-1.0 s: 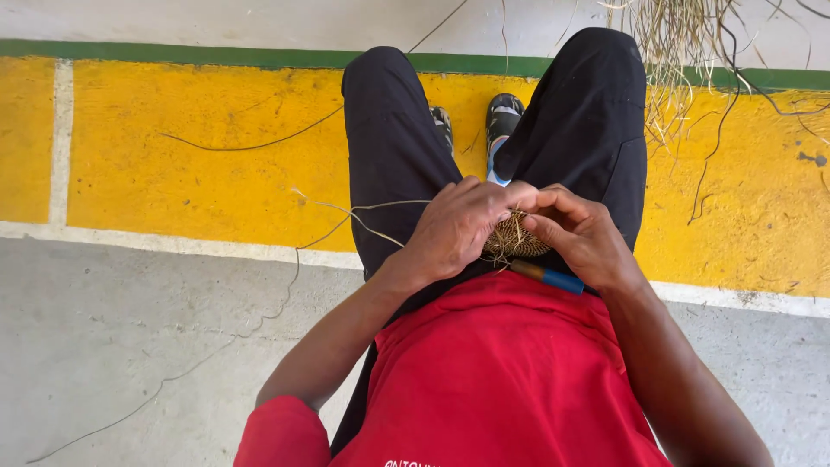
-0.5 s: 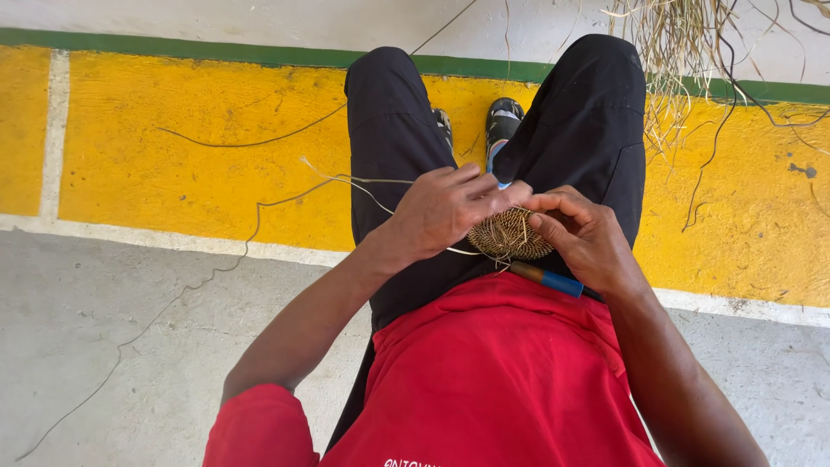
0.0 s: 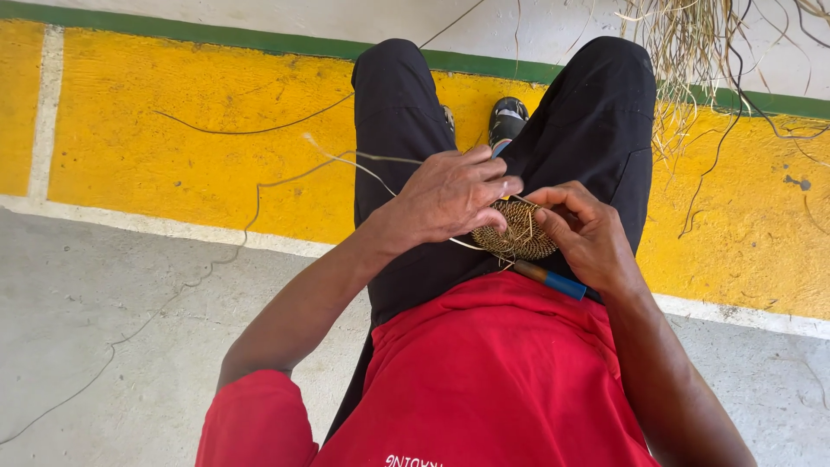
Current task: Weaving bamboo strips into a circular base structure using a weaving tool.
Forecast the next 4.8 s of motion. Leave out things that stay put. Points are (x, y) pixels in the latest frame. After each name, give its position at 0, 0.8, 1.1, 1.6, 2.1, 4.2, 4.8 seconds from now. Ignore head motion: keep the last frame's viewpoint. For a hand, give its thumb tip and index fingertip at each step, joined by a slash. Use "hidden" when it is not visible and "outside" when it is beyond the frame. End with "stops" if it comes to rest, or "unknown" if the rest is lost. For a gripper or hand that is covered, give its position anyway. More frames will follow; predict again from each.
round woven bamboo base: (514, 230) (517, 226) (513, 223) (476, 148) (512, 203) (510, 135) (510, 135)
blue-handled weaving awl: (549, 278) (549, 278) (549, 278) (532, 265) (539, 224) (518, 153) (518, 153)
thin pale bamboo strip: (386, 188) (414, 192) (402, 206) (419, 195) (373, 230) (340, 218) (395, 188)
left hand: (507, 223)/(516, 186) (525, 206)/(532, 196) (516, 197)/(514, 186) (453, 128)/(447, 121) (496, 193)/(496, 181) (474, 185)/(454, 177) (502, 195)/(499, 192)
right hand: (536, 214)/(531, 202) (530, 206)/(530, 197) (535, 208)/(535, 190) (524, 274)/(527, 252) (523, 227)/(525, 196) outside (551, 231)/(541, 207)

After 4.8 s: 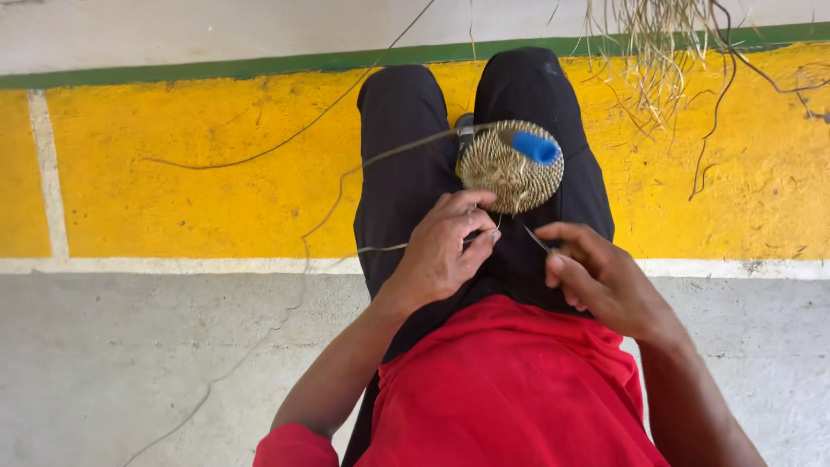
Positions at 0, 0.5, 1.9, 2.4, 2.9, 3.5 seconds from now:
round woven bamboo base: (510, 166) (500, 184) (494, 240) stops
small dark-bladed knife: (545, 248) hidden (577, 279) (704, 213) (792, 180) (789, 189)
thin pale bamboo strip: (386, 248) (382, 254) (371, 277) (565, 264) (617, 242) (601, 205)
left hand: (496, 237)/(492, 233) (491, 272)/(488, 258) (479, 273)/(495, 273) (516, 288)/(523, 292) (502, 300)/(507, 310) (452, 307)/(457, 297)
right hand: (553, 265)/(539, 237) (513, 252)/(511, 237) (535, 294)/(533, 285) (647, 214)/(641, 219) (740, 171)/(729, 187) (767, 161)/(745, 173)

